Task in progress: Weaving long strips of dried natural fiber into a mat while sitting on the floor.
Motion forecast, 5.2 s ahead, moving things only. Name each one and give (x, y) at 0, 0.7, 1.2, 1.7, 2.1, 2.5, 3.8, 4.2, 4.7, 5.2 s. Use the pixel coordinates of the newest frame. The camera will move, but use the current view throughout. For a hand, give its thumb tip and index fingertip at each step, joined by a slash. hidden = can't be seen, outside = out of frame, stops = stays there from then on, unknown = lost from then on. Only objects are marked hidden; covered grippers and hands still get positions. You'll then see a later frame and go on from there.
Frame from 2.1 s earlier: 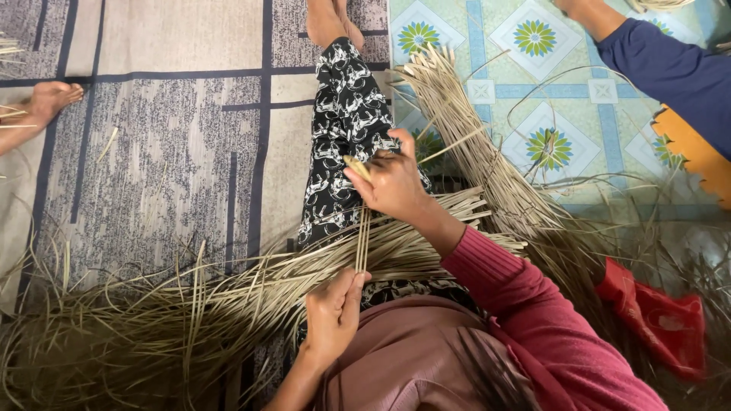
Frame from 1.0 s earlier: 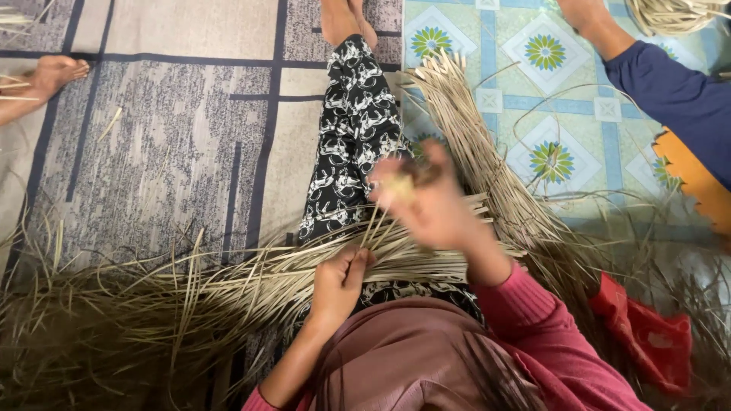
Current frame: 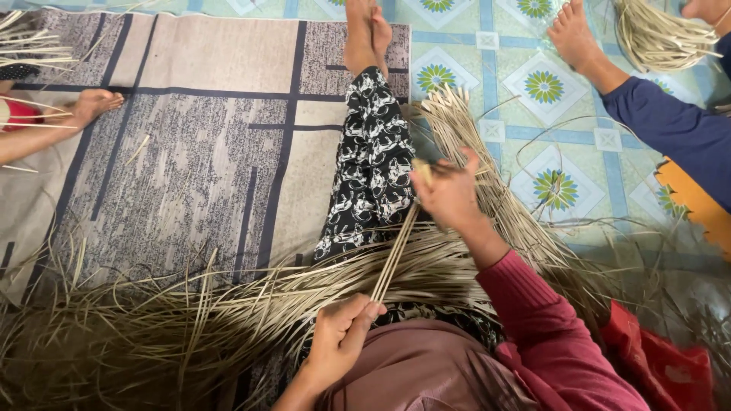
flat bamboo scraper: (424, 177) (431, 233) (392, 245) (529, 178) (426, 278) (414, 253) (433, 254) (506, 184) (453, 220) (413, 236)
small bunch of dried fiber strips: (395, 253) (384, 237) (390, 265) (290, 240) (368, 219) (390, 257) (402, 254) (411, 237) (322, 225) (365, 232)
left hand: (374, 308)/(383, 314) (374, 283)/(383, 290) (382, 287)/(383, 288) (288, 287)/(295, 292) (360, 247)/(376, 258) (383, 263)/(387, 275) (391, 260)/(397, 279) (351, 281)/(359, 293) (314, 245)/(334, 250) (357, 252)/(360, 248)
right hand: (411, 172)/(420, 189) (424, 210)/(418, 213) (377, 245)/(387, 253) (522, 145)/(522, 146) (398, 280)/(379, 252) (387, 237)/(387, 251) (409, 244)/(395, 242) (518, 158)/(520, 162) (496, 169)/(475, 173) (396, 232)/(373, 232)

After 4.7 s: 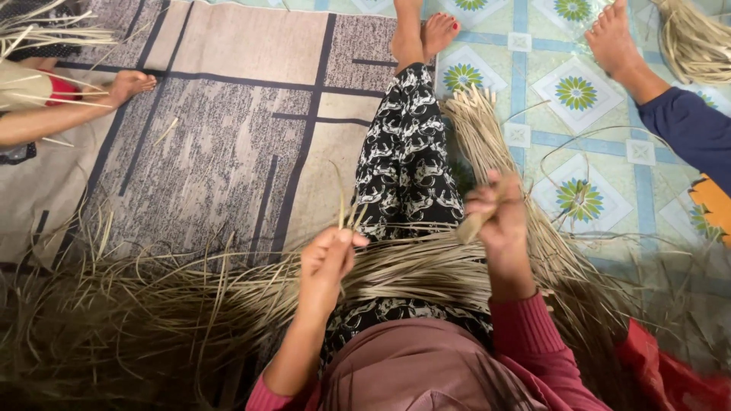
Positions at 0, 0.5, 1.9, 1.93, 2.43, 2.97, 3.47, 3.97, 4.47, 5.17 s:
flat bamboo scraper: (477, 220) (441, 233) (503, 197) (490, 205) (434, 236) (421, 233) (468, 203) (531, 199) (431, 260) (450, 220)
small bunch of dried fiber strips: (348, 215) (391, 224) (335, 226) (342, 226) (390, 234) (405, 260) (400, 267) (236, 236) (415, 275) (420, 288)
left hand: (339, 234)/(358, 241) (380, 244)/(383, 241) (300, 260)/(308, 256) (320, 257)/(331, 257) (389, 264)/(387, 281) (395, 269)/(390, 276) (365, 319)/(369, 329) (249, 292)/(249, 290) (400, 289)/(402, 292) (402, 335)/(398, 339)
right hand: (527, 171)/(504, 173) (424, 227)/(399, 226) (505, 182)/(488, 198) (489, 190)/(473, 200) (418, 239)/(400, 224) (407, 243)/(412, 257) (454, 199)/(462, 225) (525, 181)/(507, 206) (409, 265)/(405, 263) (433, 218)/(439, 246)

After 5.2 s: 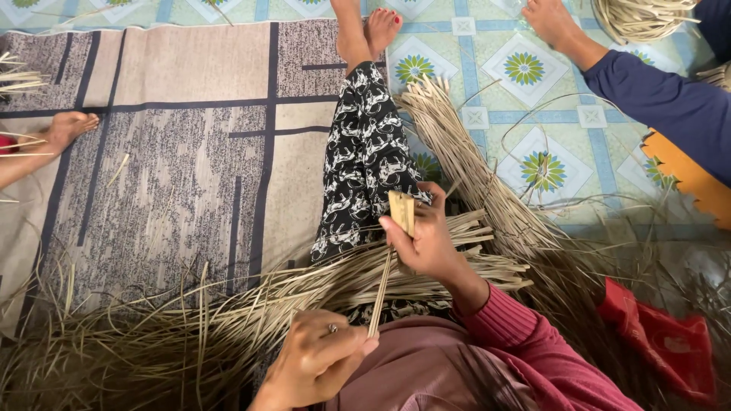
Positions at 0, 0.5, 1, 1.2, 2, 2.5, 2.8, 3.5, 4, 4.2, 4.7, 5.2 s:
flat bamboo scraper: (402, 219) (440, 186) (468, 204) (426, 292) (440, 274) (484, 175) (522, 165) (390, 249) (380, 245) (401, 214) (447, 188) (449, 203)
small bunch of dried fiber strips: (380, 291) (355, 273) (244, 242) (336, 235) (398, 271) (393, 247) (238, 341) (388, 270) (381, 270) (391, 270) (348, 256) (346, 240)
left hand: (367, 341)/(363, 346) (291, 360)/(296, 369) (260, 275)/(257, 280) (327, 265)/(345, 270) (384, 272)/(391, 290) (342, 297)/(362, 303) (252, 309)/(267, 308) (381, 292)/(383, 293) (373, 286)/(372, 290) (376, 301)/(383, 304) (256, 329)/(276, 333) (335, 278)/(358, 282)
right hand: (385, 220)/(396, 246) (426, 174)/(425, 194) (463, 179)/(437, 191) (391, 280)/(357, 257) (406, 262)/(388, 262) (478, 157)/(466, 169) (527, 147)/(510, 173) (378, 259)/(393, 270) (364, 255)/(384, 262) (387, 219)/(394, 232) (436, 172)/(440, 200) (419, 285)/(375, 263)

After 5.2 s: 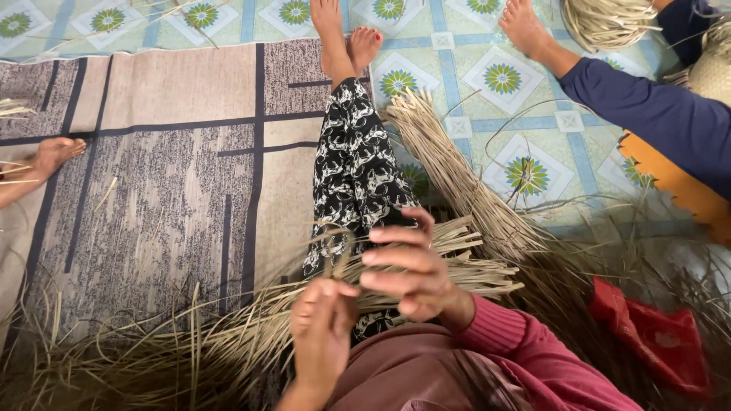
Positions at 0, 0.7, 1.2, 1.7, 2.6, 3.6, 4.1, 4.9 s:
flat bamboo scraper: (434, 212) (438, 243) (516, 176) (374, 277) (497, 201) (379, 258) (416, 215) (402, 302)
small bunch of dried fiber strips: (333, 251) (397, 265) (262, 292) (370, 284) (373, 263) (378, 287) (395, 286) (364, 314)
left hand: (323, 289)/(346, 292) (378, 288)/(391, 304) (260, 329)/(278, 325) (373, 307)/(363, 318) (336, 289)/(347, 278) (376, 300)/(374, 306) (378, 325)/(374, 335) (359, 285)/(364, 292)
right hand: (405, 292)/(362, 272) (409, 223)/(415, 238) (516, 159)/(496, 183) (359, 286)/(359, 282) (473, 192)/(479, 217) (363, 263)/(377, 274) (400, 213)/(406, 222) (368, 289)/(351, 283)

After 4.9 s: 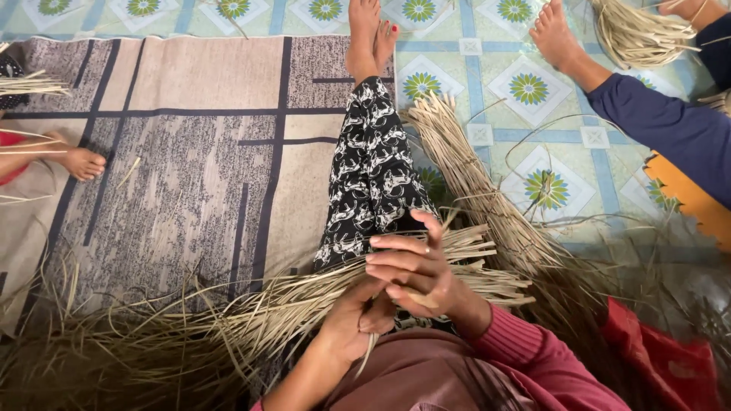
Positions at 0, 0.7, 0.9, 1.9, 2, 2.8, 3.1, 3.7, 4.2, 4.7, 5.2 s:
flat bamboo scraper: (420, 299) (507, 198) (542, 194) (372, 270) (394, 248) (439, 232) (380, 255) (410, 228) (531, 190) (413, 286) (401, 268)
small bunch of dried fiber strips: (379, 308) (401, 262) (329, 286) (358, 289) (356, 281) (374, 262) (383, 279) (398, 285) (428, 272) (380, 255) (383, 280)
left hand: (374, 279)/(380, 287) (343, 300)/(353, 316) (307, 299)/(314, 319) (344, 305)/(360, 300) (325, 300)/(338, 301) (354, 286)/(364, 287) (374, 293)/(372, 296) (383, 316)/(377, 323) (354, 338)/(360, 346) (364, 269)/(379, 282) (372, 281)/(379, 294)
right hand: (387, 283)/(370, 275) (494, 182)/(529, 168) (546, 172)/(526, 184) (364, 268)/(382, 284) (383, 251)/(390, 260) (428, 215)/(426, 205) (371, 260)/(388, 275) (398, 231)/(410, 253) (517, 172)/(517, 199) (382, 281)/(365, 265) (376, 254)/(386, 269)

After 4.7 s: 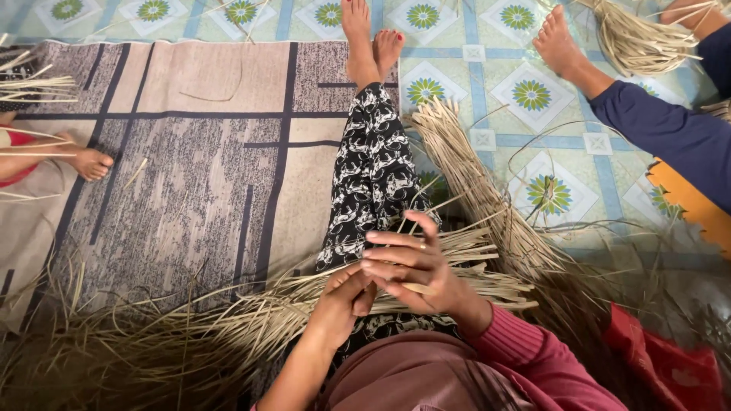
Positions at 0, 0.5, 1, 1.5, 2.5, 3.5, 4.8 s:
flat bamboo scraper: (416, 288) (404, 270) (508, 189) (577, 200) (513, 222) (416, 251) (416, 244)
small bunch of dried fiber strips: (383, 257) (386, 282) (422, 252) (376, 229) (382, 260) hidden hidden
left hand: (366, 271)/(381, 284) (375, 283)/(381, 295) (366, 309)/(378, 308) (340, 273)/(353, 277) (343, 282)/(354, 287) (370, 292)/(379, 286) (405, 273)/(406, 266)
right hand: (385, 282)/(368, 266) (379, 255)/(389, 271) (496, 173)/(536, 157) (582, 178)/(575, 174) (501, 207)/(501, 239) (400, 256)/(418, 275) (405, 249)/(409, 259)

